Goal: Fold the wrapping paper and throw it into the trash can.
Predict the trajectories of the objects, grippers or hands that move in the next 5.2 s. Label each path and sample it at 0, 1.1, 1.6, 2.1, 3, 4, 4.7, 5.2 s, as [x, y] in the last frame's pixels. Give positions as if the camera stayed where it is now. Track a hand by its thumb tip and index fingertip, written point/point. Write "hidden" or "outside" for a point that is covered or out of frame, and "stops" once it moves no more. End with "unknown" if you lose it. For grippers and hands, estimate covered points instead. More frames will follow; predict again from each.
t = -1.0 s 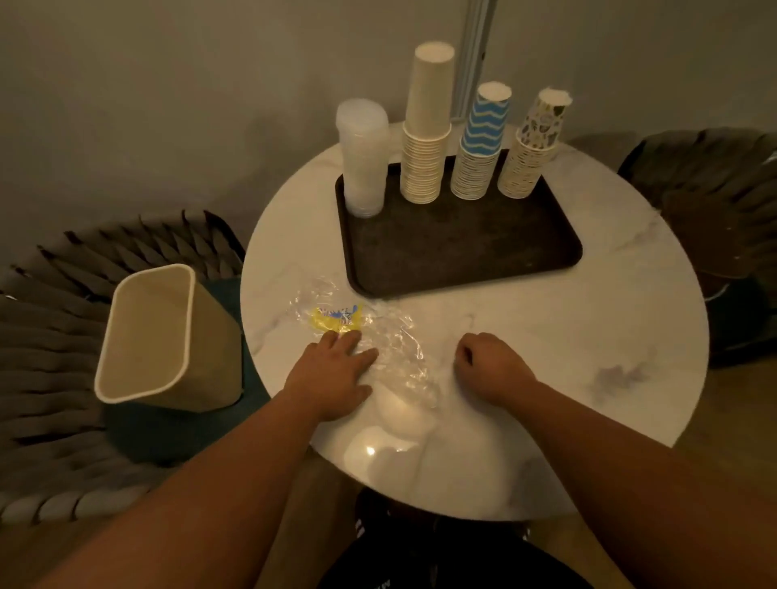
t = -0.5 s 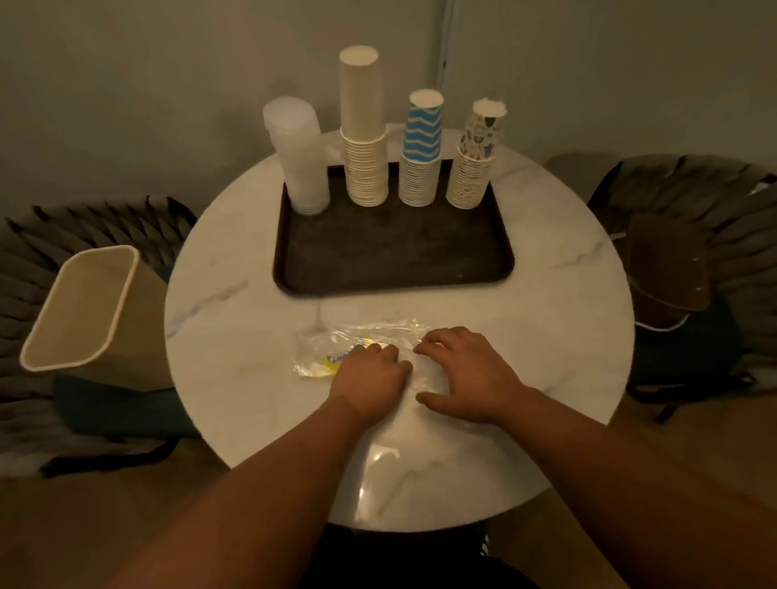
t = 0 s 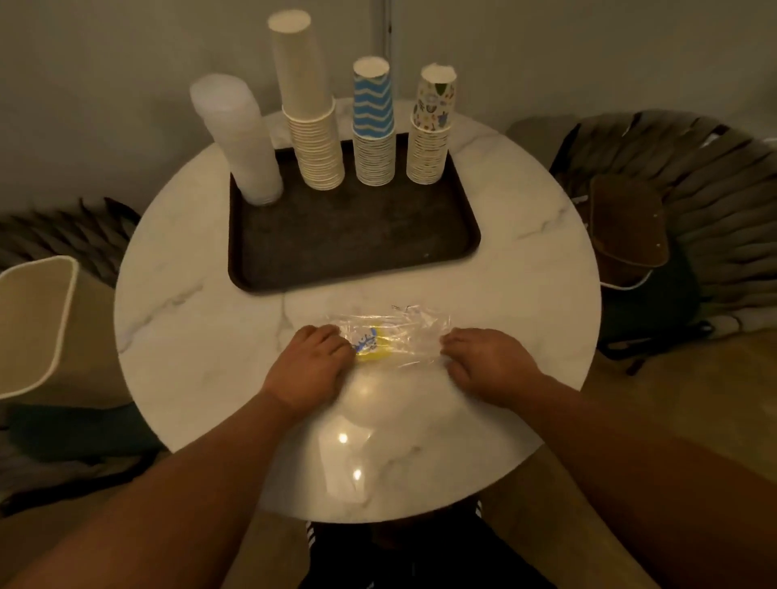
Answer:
clear plastic wrapper with yellow and blue label: [388, 338] [397, 327] [384, 338] [412, 345] [452, 341] [446, 343] stops
left hand: [341, 367]/[343, 359] [397, 354]/[410, 331] [328, 365]/[326, 363] [364, 408]/[359, 406] [418, 382]/[441, 358] [421, 376]/[437, 359] [435, 328]/[429, 317] [433, 360]/[430, 336]
right hand: [449, 364]/[446, 359] [453, 318]/[452, 282] [402, 365]/[409, 316] [386, 412]/[387, 368] [448, 315]/[451, 329] [445, 332]/[447, 299] [465, 336]/[462, 340] [452, 349]/[463, 343]

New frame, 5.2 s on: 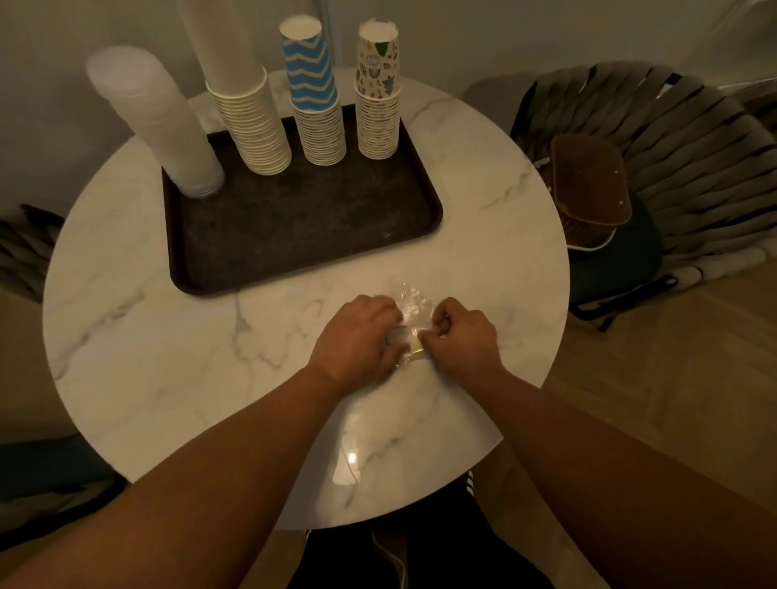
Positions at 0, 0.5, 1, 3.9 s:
clear plastic wrapper with yellow and blue label: [413, 328] [409, 311] [412, 322] [57, 402]
left hand: [404, 347]/[398, 322] [391, 289]/[388, 282] [407, 306]/[396, 300] [36, 413]/[49, 406]
right hand: [423, 333]/[433, 325] [421, 298]/[432, 313] [409, 305]/[438, 312] outside

